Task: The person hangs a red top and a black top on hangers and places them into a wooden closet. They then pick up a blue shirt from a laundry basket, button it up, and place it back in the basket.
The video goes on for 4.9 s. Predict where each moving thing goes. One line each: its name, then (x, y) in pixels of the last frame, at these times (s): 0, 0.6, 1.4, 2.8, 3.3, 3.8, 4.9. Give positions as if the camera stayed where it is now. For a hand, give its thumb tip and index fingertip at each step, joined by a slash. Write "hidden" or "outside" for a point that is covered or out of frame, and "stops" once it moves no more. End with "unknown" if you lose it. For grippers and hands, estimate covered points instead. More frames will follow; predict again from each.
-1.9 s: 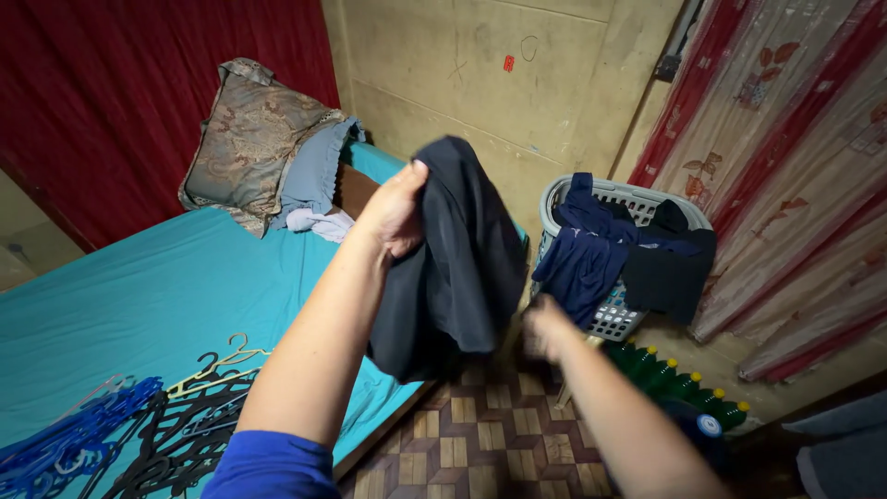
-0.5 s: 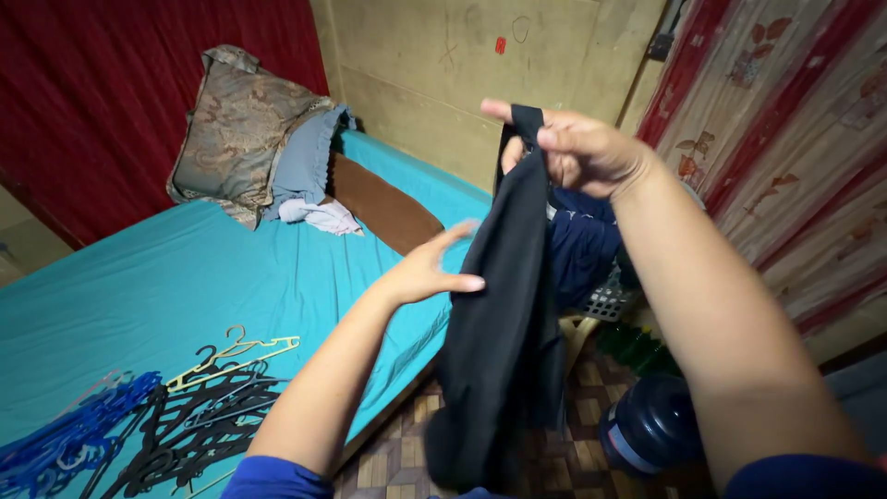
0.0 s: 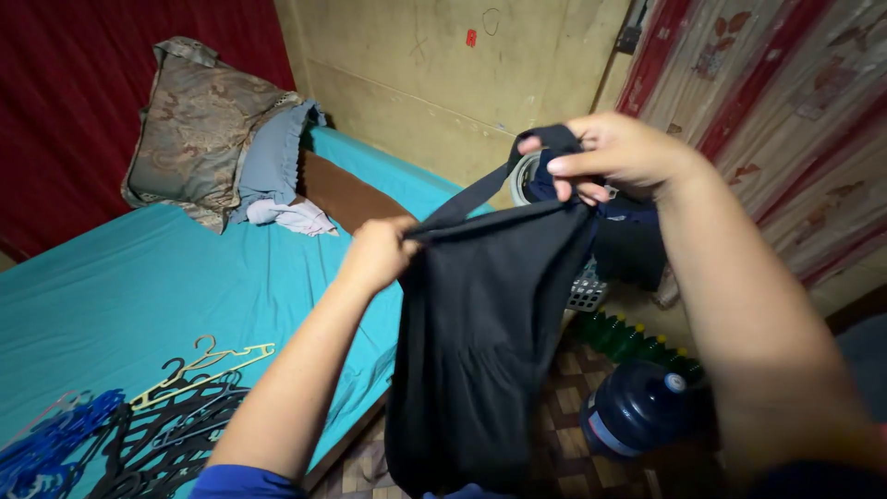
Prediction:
black strappy top with white buttons: (471, 340) (504, 334) (523, 361) (461, 334) (446, 317) (487, 297) (471, 303)
left hand: (415, 247)/(419, 233) (440, 414)/(423, 392) (453, 210)/(465, 200) (475, 310)/(481, 307) (406, 215)/(411, 205) (364, 109)/(366, 118) (473, 91)/(467, 83)
right hand: (562, 166)/(530, 153) (678, 61)/(661, 27) (545, 232)/(534, 231) (628, 166)/(604, 158) (647, 184)/(645, 166) (683, 95)/(683, 80) (555, 145)/(547, 120)

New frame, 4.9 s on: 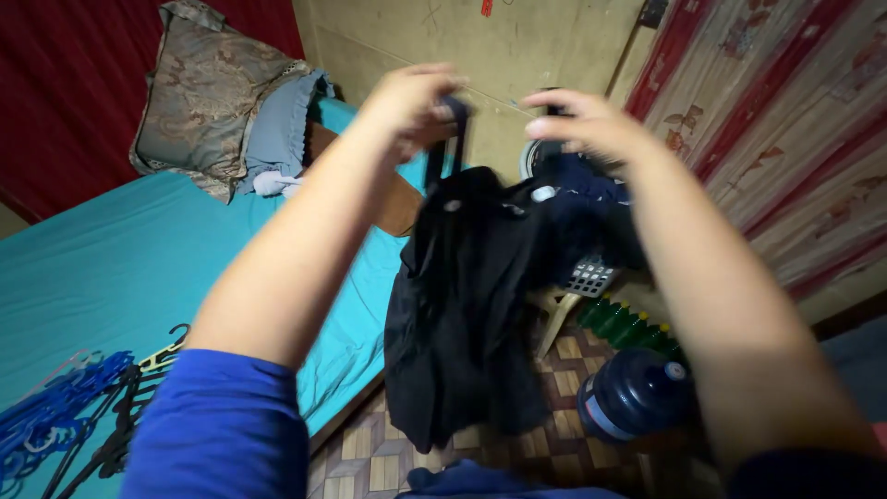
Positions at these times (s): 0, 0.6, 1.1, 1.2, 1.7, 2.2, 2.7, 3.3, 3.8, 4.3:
black strappy top with white buttons: (464, 298) (463, 295) (467, 258) (465, 236) (461, 271) (489, 267) (385, 313) (188, 457) outside (18, 390)
left hand: (458, 80)/(452, 72) (473, 102)/(462, 106) outside outside/(343, 0) (361, 45)/(367, 54) (342, 83)/(365, 79) (136, 226)/(164, 213) outside outside outside
right hand: (544, 133)/(536, 108) (540, 62)/(534, 60) (699, 7)/outside (687, 2)/outside (629, 68)/(645, 75) (645, 65)/(639, 80) (501, 81)/(454, 97) (257, 257)/(214, 236) (226, 202)/(227, 195) (280, 249)/(282, 249)

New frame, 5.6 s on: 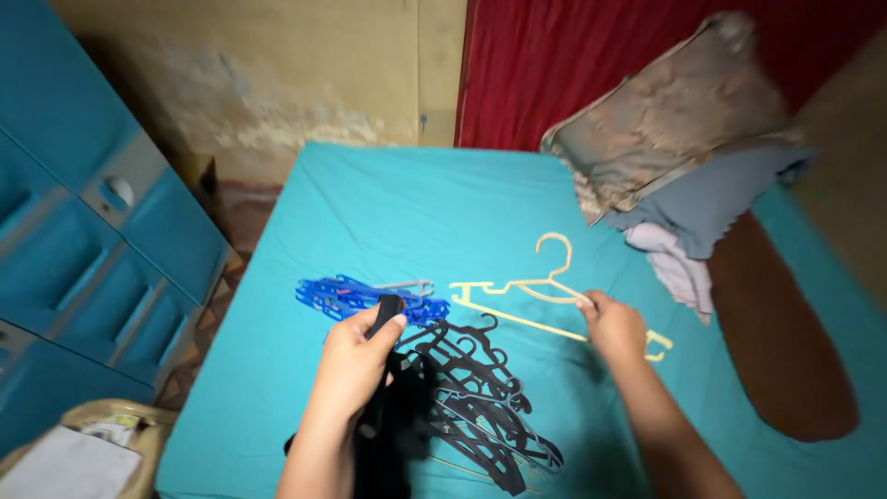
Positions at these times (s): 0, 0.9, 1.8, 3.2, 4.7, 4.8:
black strappy top with white buttons: (391, 423) outside outside outside outside outside
pale yellow plastic hanger: (554, 304) hidden outside hidden outside outside
left hand: (403, 317)/(411, 310) outside outside outside outside outside
right hand: (580, 304)/(584, 299) outside outside unknown

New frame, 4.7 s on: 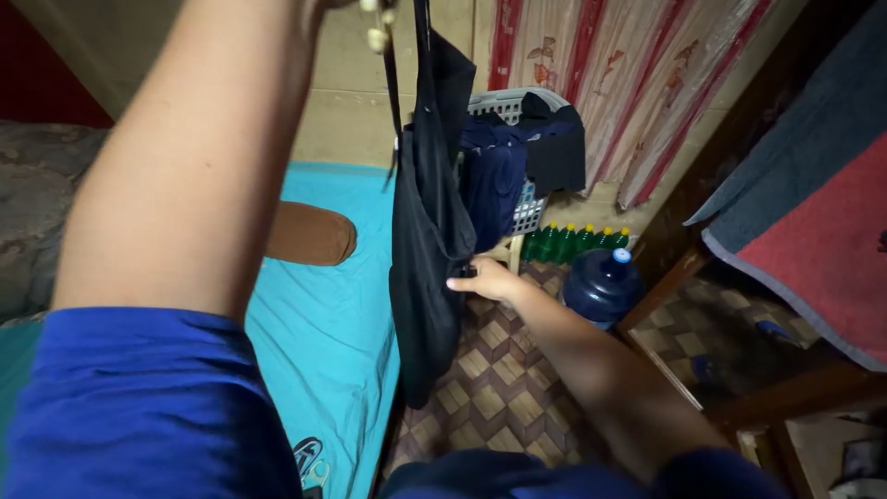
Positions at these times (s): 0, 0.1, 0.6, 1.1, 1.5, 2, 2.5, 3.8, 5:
black strappy top with white buttons: (430, 243) (430, 242) (412, 253) (426, 251) (446, 254) (462, 155) (473, 147) (459, 195) (472, 211)
pale yellow plastic hanger: (377, 22) (289, 24) (354, 26) (250, 33) outside outside outside (449, 149) (449, 149)
left hand: (374, 20)/(374, 34) (344, 16)/(345, 29) (276, 22)/(288, 15) (269, 13)/(281, 8) (299, 9)/outside unknown
right hand: (453, 286)/(457, 270) (459, 277)/(455, 271) (488, 258)/(489, 267) (480, 278)/(483, 284) (516, 265)/(516, 274) (524, 163)/(514, 166) (519, 141)/(525, 136) (487, 234)/(486, 237) (504, 184)/(496, 190)

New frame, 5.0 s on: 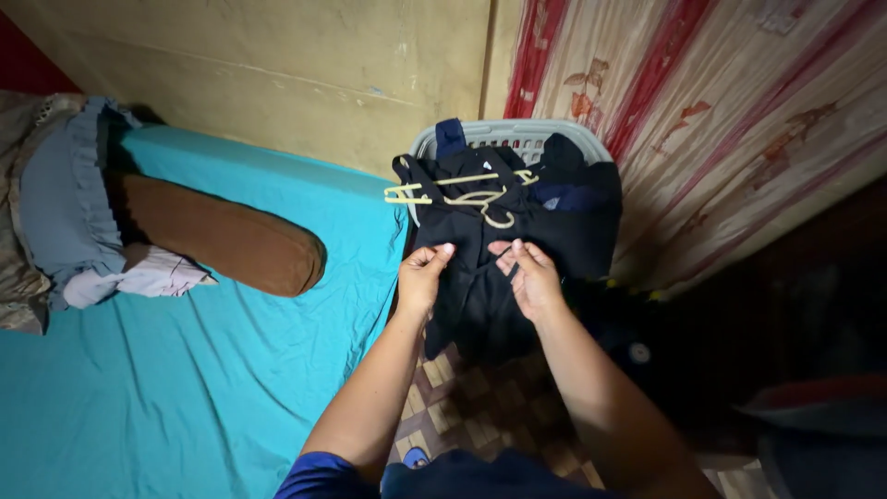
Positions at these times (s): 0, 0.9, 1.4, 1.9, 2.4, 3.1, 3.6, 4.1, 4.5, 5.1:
black strappy top with white buttons: (474, 263) (468, 271) (467, 273) (462, 271) (464, 267) (461, 265) (458, 268) (496, 254) (493, 250) (494, 260)
left hand: (448, 248)/(445, 265) (458, 271)/(454, 270) (441, 264)/(450, 270) (455, 272)/(452, 269) (445, 275)/(439, 271) (420, 269)/(415, 268) (401, 281)/(395, 283) (498, 260)/(496, 258) (522, 225)/(517, 226) (487, 218)/(474, 221)
right hand: (519, 242)/(509, 246) (461, 258)/(457, 262) (462, 277)/(460, 271) (468, 281)/(469, 277) (457, 295)/(456, 288) (487, 283)/(486, 288) (503, 290)/(501, 294) (551, 248)/(557, 247) (534, 238)/(535, 236) (563, 220)/(570, 224)

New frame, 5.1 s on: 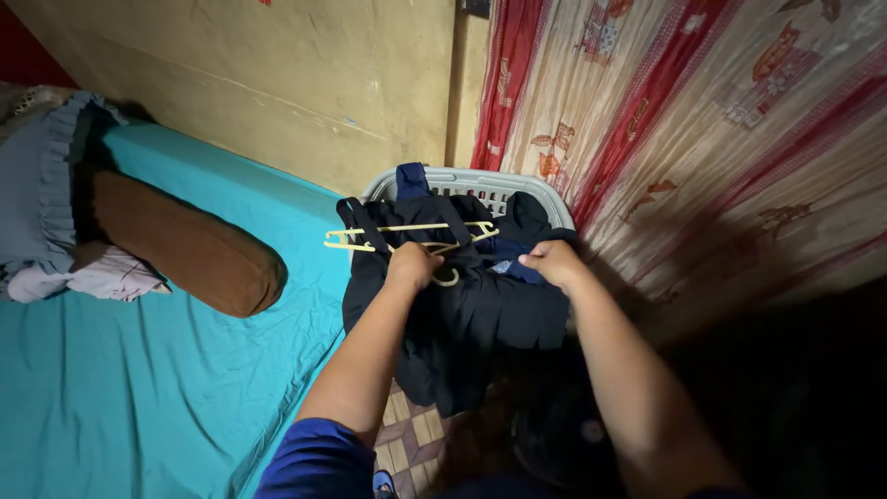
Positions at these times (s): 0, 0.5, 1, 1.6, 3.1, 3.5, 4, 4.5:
black strappy top with white buttons: (450, 302) (458, 312) (458, 320) stops
left hand: (441, 259)/(430, 260) (450, 219)/(459, 230) (469, 245)/(465, 235) (463, 255)/(463, 248) (468, 250)/(469, 245) (473, 249)/(475, 246) (439, 263)/(453, 252) (438, 276)/(431, 272)
right hand: (519, 260)/(527, 263) (511, 221)/(501, 223) (482, 237)/(484, 235) (477, 247)/(471, 247) (488, 256)/(484, 266) (473, 265)/(469, 249) (508, 257)/(505, 257) (544, 273)/(536, 276)

